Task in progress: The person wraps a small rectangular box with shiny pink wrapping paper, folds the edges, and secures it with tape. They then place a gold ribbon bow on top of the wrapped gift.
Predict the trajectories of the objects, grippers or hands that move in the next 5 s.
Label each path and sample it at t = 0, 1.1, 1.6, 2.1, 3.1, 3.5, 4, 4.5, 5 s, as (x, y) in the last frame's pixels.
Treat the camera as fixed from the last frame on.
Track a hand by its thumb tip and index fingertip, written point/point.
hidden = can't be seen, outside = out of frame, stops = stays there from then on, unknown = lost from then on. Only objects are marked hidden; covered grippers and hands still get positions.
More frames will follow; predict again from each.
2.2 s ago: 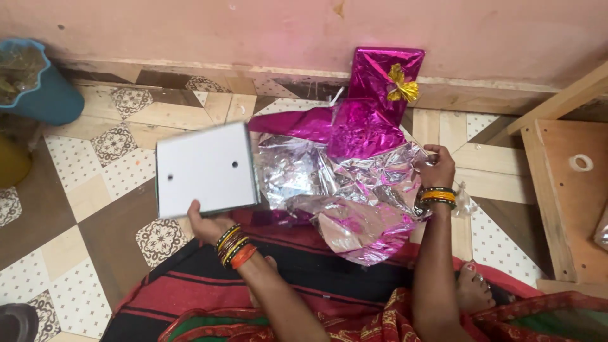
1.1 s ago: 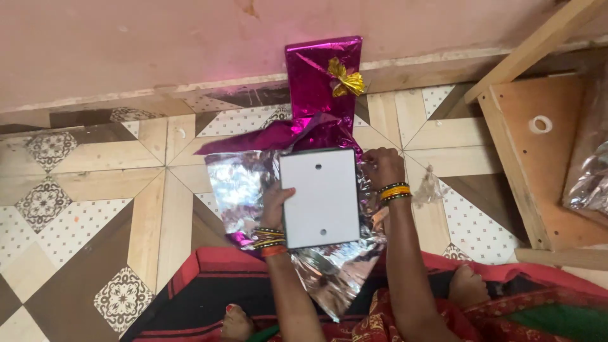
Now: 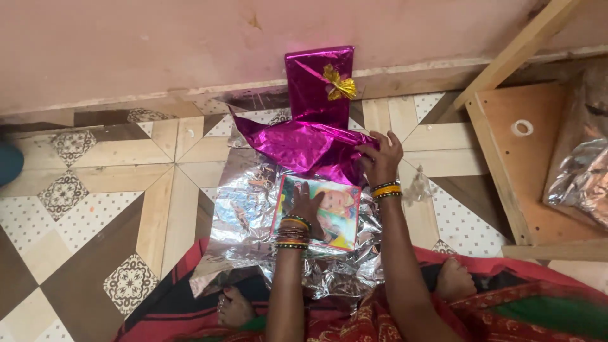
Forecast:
flat rectangular box with colourful picture and white back: (319, 213) (313, 191) (304, 191) (301, 188) hidden hidden hidden hidden hidden
shiny pink and silver wrapping paper sheet: (295, 199) (302, 208) (302, 208) (302, 208) (306, 218) (311, 217) stops
small clear tape strip with reddish end: hidden hidden hidden hidden (317, 201) (312, 198) (313, 196) (311, 200) (293, 187)
left hand: (322, 241)/(323, 192) (290, 187)/(274, 180) (254, 189)/(257, 183) (262, 178)/(257, 175) (227, 160)/(234, 157) (301, 191)/(296, 179) (310, 223)/(295, 177) (312, 201)/(292, 177) (311, 200)/(293, 178)
right hand: (363, 157)/(361, 144) (332, 199)/(346, 168) (332, 214)/(338, 177) (320, 181)/(328, 167) (354, 217)/(353, 216) (314, 208)/(316, 194) (319, 193)/(323, 194) (314, 197)/(312, 193) (299, 189)/(298, 186)

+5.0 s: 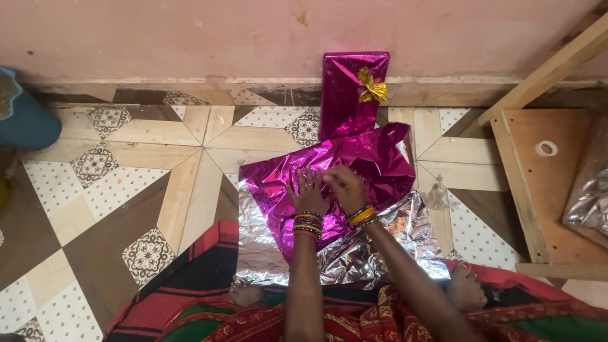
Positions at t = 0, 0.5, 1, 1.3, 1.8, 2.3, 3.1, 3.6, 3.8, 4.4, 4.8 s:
small clear tape strip with reddish end: (321, 175) (307, 200) hidden hidden hidden hidden hidden hidden hidden hidden hidden
left hand: (333, 192)/(317, 169) (331, 196)/(322, 173) (317, 216)/(304, 173) (313, 214)/(304, 173) (320, 210)/(305, 172) (316, 209)/(305, 170) (319, 189)/(315, 161) (253, 172)/(239, 178) (255, 182)/(252, 181) (266, 192)/(256, 177) (270, 198)/(259, 184)
right hand: (327, 178)/(325, 174) (327, 197)/(316, 195) (326, 211)/(319, 201) (323, 201)/(323, 200) (323, 209)/(321, 203) (327, 182)/(326, 181) (310, 196)/(304, 190) (299, 175)/(295, 172) (273, 178)/(270, 172) (261, 172)/(258, 173) (272, 144)/(269, 144)

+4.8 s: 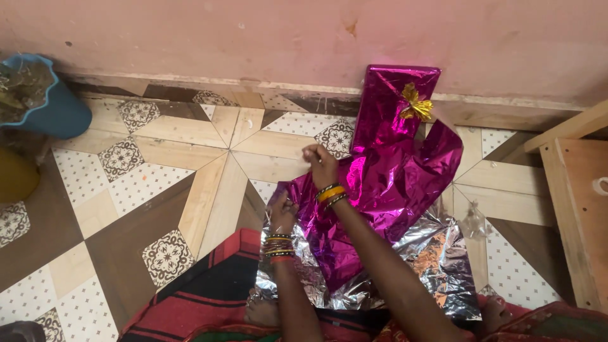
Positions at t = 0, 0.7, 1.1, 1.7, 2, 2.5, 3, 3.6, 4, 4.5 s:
shiny pink and silver wrapping paper sheet: (366, 226) (365, 228) (368, 227) (370, 224) (369, 220) (358, 215) (367, 216) (353, 214) (355, 214) (371, 216)
small clear tape strip with reddish end: hidden hidden hidden (366, 214) (382, 218) (408, 223) (436, 230) (391, 198) (399, 199) (413, 207)
left hand: (297, 206)/(288, 190) (303, 178)/(291, 169) (293, 172)/(296, 167) (387, 229)/(373, 182) (365, 214)/(361, 178) (366, 212)/(362, 174) (456, 230)/(434, 207) (412, 196)/(408, 201) (417, 198)/(415, 201) (421, 199)/(425, 178)
right hand: (307, 152)/(305, 152) (324, 172)/(320, 167) (315, 217)/(304, 202) (478, 165)/(476, 158) (496, 198)/(489, 197) (461, 221)/(459, 221) (449, 211)/(442, 208) (441, 203)/(436, 207) (454, 206)/(450, 210) (497, 179)/(500, 172)

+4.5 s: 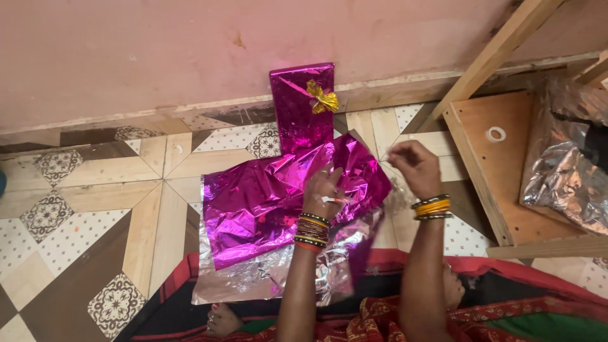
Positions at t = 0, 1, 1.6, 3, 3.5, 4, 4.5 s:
shiny pink and silver wrapping paper sheet: (290, 217) (294, 224) (289, 228) (291, 232) (290, 232) (289, 236) (281, 233)
small clear tape strip with reddish end: (334, 199) (256, 200) hidden hidden hidden hidden hidden
left hand: (340, 190)/(339, 170) (266, 190)/(256, 180) (219, 206)/(197, 213) (198, 173)/(200, 179) (197, 174)/(197, 177) (184, 174)/(186, 176) (322, 160)/(326, 158)
right hand: (392, 159)/(393, 153) (364, 184)/(363, 178) (333, 167)/(338, 157) (365, 171)/(372, 175) (383, 162)/(381, 164) (377, 179)/(376, 163) (369, 169)/(371, 160)

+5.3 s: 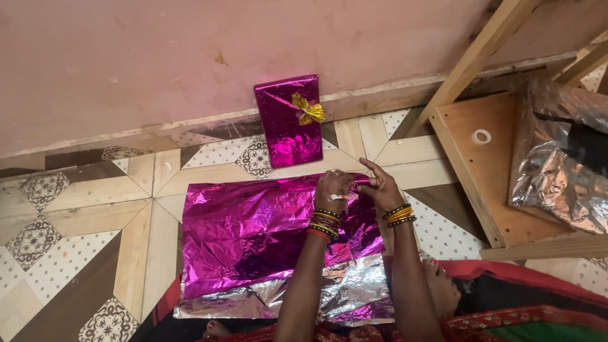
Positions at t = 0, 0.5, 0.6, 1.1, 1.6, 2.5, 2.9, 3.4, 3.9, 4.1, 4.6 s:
shiny pink and silver wrapping paper sheet: (285, 247) (288, 243) (290, 243) (283, 246) (283, 246) (289, 242) (285, 240) (283, 227) (282, 230) (282, 231) (293, 227)
small clear tape strip with reddish end: (342, 197) (334, 193) (332, 192) (323, 187) (294, 193) (230, 220) hidden hidden hidden hidden hidden
left hand: (352, 180)/(351, 179) (336, 165)/(336, 164) (338, 164)/(337, 162) (344, 162)/(341, 154) (316, 181)/(316, 173) (262, 204)/(253, 202) (228, 218)/(226, 222) (241, 231)/(237, 239) (312, 274)/(313, 249) (319, 281)/(326, 251) (346, 259)/(343, 242)
right hand: (359, 190)/(361, 160) (370, 186)/(375, 156) (374, 174)/(380, 149) (353, 161)/(351, 156) (308, 190)/(306, 183) (319, 201)/(313, 184) (304, 241)/(297, 206) (293, 230)/(296, 197) (285, 232)/(294, 197) (286, 233)/(293, 197) (286, 228)/(288, 219)

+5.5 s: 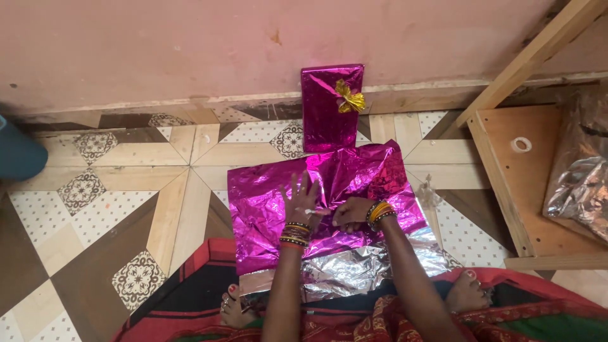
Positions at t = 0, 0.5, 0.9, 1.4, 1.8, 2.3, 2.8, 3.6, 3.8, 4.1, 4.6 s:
shiny pink and silver wrapping paper sheet: (328, 220) (331, 220) (345, 218) (344, 215) (345, 216) stops
small clear tape strip with reddish end: (316, 212) (302, 221) (311, 210) (324, 206) (334, 203) (347, 199) (340, 203) (338, 214) (340, 212) (338, 211) (334, 210)
left hand: (328, 210)/(315, 185) (320, 219)/(287, 186) (331, 211)/(302, 174) (326, 213)/(297, 178) (289, 202)/(256, 185) (360, 181)/(325, 164) (363, 186)/(322, 166) (355, 192)/(312, 176) stops
right hand: (336, 218)/(337, 221) (326, 195)/(350, 166) (347, 190)/(373, 168) (350, 211)/(373, 171) (358, 211)/(380, 175) (358, 211)/(382, 174) (409, 178)/(425, 177) (430, 150)/(444, 147) (446, 142)/(452, 143) (429, 140)/(443, 133) (444, 195)/(439, 188)

